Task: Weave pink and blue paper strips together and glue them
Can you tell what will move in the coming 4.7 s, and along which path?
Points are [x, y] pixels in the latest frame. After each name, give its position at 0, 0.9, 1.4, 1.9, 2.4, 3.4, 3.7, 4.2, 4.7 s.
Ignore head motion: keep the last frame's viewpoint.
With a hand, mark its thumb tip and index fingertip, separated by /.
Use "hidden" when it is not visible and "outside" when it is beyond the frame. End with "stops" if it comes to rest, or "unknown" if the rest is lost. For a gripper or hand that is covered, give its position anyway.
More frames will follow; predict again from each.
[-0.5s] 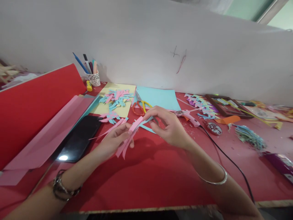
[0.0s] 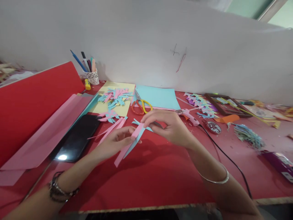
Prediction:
folded pink paper strip: [130, 141] [130, 127] [136, 131] [135, 127] [133, 125] [129, 113] [127, 109] [136, 112] [137, 111]
folded blue paper strip: [135, 142] [149, 129] [151, 116] [151, 122] [143, 130] [124, 137] [133, 132] [125, 150] [140, 135]
left hand: [140, 137]/[136, 142] [128, 128]/[130, 135] [127, 138]/[130, 146] [127, 138]/[132, 139] [137, 140]/[138, 134] [135, 129]/[134, 125] [131, 126]/[129, 119] [135, 129]/[134, 121] [130, 130]/[131, 120]
right hand: [151, 124]/[145, 131] [170, 112]/[166, 116] [177, 104]/[172, 105] [163, 111]/[156, 114] [140, 129]/[135, 132] [138, 129]/[137, 129] [145, 125]/[143, 127] [132, 136]/[133, 123] [131, 129]/[132, 122]

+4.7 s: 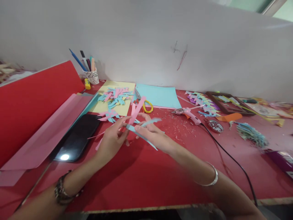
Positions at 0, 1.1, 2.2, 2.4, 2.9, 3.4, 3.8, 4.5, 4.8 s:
folded pink paper strip: [137, 110] [126, 115] [124, 112] [126, 112] [133, 114] [134, 120] [133, 111] [142, 118] [145, 127]
folded blue paper strip: [141, 134] [143, 127] [143, 130] [137, 134] [141, 135] [141, 133] [138, 137] [126, 151] [129, 158]
folded blue paper strip: [150, 128] [150, 128] [150, 128] [150, 128] [150, 128] [150, 128] [150, 128] [152, 127] [158, 124]
left hand: [130, 129]/[132, 119] [127, 120]/[132, 118] [131, 127]/[135, 118] [132, 130]/[135, 118] [135, 130]/[130, 111] [135, 129]/[133, 134] [126, 128]/[124, 133] [117, 128]/[118, 128] [129, 133]/[130, 131]
right hand: [131, 128]/[133, 122] [139, 129]/[136, 126] [152, 113]/[150, 105] [139, 128]/[139, 126] [135, 134]/[136, 141] [134, 131]/[137, 137] [146, 143]/[148, 148] [162, 133]/[160, 134] [164, 130]/[164, 133]

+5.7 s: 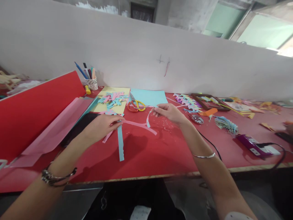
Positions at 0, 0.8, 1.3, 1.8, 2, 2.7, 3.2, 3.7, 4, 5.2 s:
folded pink paper strip: [136, 124] [132, 121] [133, 117] [133, 118] [137, 120] [142, 124] [141, 123] [137, 121] [136, 122] [134, 125]
folded blue paper strip: [121, 143] [118, 142] [121, 141] [123, 143] [126, 145] [129, 144] [129, 143] [128, 142] [127, 144] [126, 146]
folded blue paper strip: [149, 115] [149, 114] [149, 112] [147, 115] [146, 117] [137, 135] [134, 137] [130, 132] [131, 134] [128, 135]
left hand: [124, 123]/[125, 124] [116, 120]/[117, 123] [117, 120]/[117, 124] [117, 123]/[119, 126] [121, 124]/[123, 126] [127, 125]/[129, 127] [130, 124]/[129, 125] [129, 123]/[129, 124] [130, 123]/[130, 123] [131, 126]/[127, 131]
right hand: [153, 109]/[153, 114] [155, 106]/[155, 112] [159, 106]/[158, 111] [157, 109]/[155, 114] [152, 112]/[151, 118] [140, 121]/[136, 112] [138, 118]/[138, 121] [138, 120]/[138, 123] [136, 122]/[137, 124] [135, 121]/[137, 125]

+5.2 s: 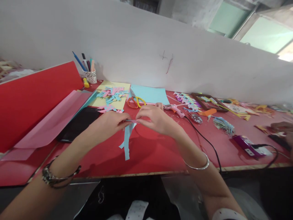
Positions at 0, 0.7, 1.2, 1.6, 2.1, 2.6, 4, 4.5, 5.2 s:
folded pink paper strip: [136, 122] [144, 106] [143, 104] [142, 104] [142, 106] [131, 98] [145, 114] [144, 118] [144, 113]
folded blue paper strip: [127, 143] [135, 132] [139, 131] [139, 131] [139, 134] [133, 124] [143, 140] [146, 143] [143, 140]
folded blue paper strip: [130, 131] [139, 129] [149, 132] [144, 130] [144, 133] [136, 123] [148, 136] [149, 140] [145, 137]
left hand: [132, 122]/[128, 127] [131, 114]/[129, 118] [135, 114]/[132, 115] [133, 115]/[132, 117] [132, 116]/[130, 121] [123, 110]/[120, 113] [137, 123]/[130, 132] [137, 125]/[132, 134] [135, 125]/[128, 133]
right hand: [137, 118]/[138, 122] [132, 123]/[131, 116] [134, 118]/[133, 120] [135, 119]/[138, 124] [134, 124]/[135, 128] [136, 128]/[136, 135] [141, 117]/[142, 123] [154, 94]/[153, 93] [126, 113]/[117, 113]

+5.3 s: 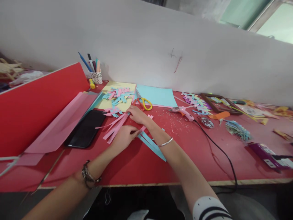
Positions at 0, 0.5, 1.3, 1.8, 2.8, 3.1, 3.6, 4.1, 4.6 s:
folded pink paper strip: [144, 126] [145, 127] [147, 117] [149, 118] [144, 122] [144, 119] [146, 119] [146, 119] [144, 113]
folded blue paper strip: [151, 147] [151, 150] [151, 143] [151, 146] [149, 145] [148, 144] [148, 143] [147, 143] [145, 140]
folded blue paper strip: [152, 144] [155, 147] [154, 140] [154, 142] [153, 141] [152, 140] [151, 141] [150, 140] [147, 137]
folded blue paper strip: [123, 116] [118, 121] [143, 99] [140, 113] [164, 109] [163, 108] [174, 104] [172, 107] [161, 113]
left hand: [142, 131]/[134, 139] [144, 130]/[134, 139] [141, 127]/[137, 134] [142, 128]/[137, 135] [141, 127]/[137, 133] [140, 126]/[135, 133] [137, 127]/[135, 132] [135, 128]/[133, 132] [134, 123]/[131, 127]
right hand: [131, 115]/[124, 116] [129, 113]/[130, 114] [147, 97]/[145, 95] [150, 96]/[146, 96] [171, 87]/[173, 92] [169, 94]/[170, 95] [176, 97]/[174, 98] [170, 101]/[169, 104] [159, 105]/[157, 108]

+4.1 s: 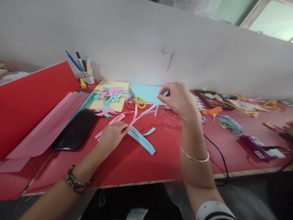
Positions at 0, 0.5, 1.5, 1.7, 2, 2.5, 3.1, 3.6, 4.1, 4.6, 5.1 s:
folded pink paper strip: [139, 117] [136, 111] [135, 109] [134, 110] [133, 111] [129, 110] [139, 111] [129, 109] stops
folded blue paper strip: [140, 142] [138, 138] [128, 136] [127, 133] [128, 132] [124, 132] [124, 131] [122, 130] [122, 130] [125, 129] [124, 129]
folded blue paper strip: [143, 138] [140, 135] [132, 133] [132, 130] [133, 129] [129, 126] stops
folded blue paper strip: [158, 103] [146, 109] [142, 112] [141, 111] [139, 122] [133, 119] [134, 124] [134, 125] [132, 125] [134, 125] [134, 124]
left hand: [128, 126]/[126, 131] [126, 122]/[123, 126] [127, 113]/[118, 120] [130, 111]/[120, 117] [133, 111]/[124, 117] [128, 110]/[118, 116] [128, 107]/[113, 116] [128, 107]/[115, 118] [127, 107]/[124, 113] [127, 110]/[126, 111] [126, 109]/[124, 113]
right hand: [160, 98]/[159, 100] [150, 103]/[148, 105] [145, 103]/[143, 107] [144, 103]/[143, 108] [142, 106]/[140, 111] [139, 108]/[134, 110] [137, 109]/[127, 106] [136, 107]/[134, 111] [134, 108]/[135, 114] [136, 108]/[135, 113] [136, 108]/[134, 110]

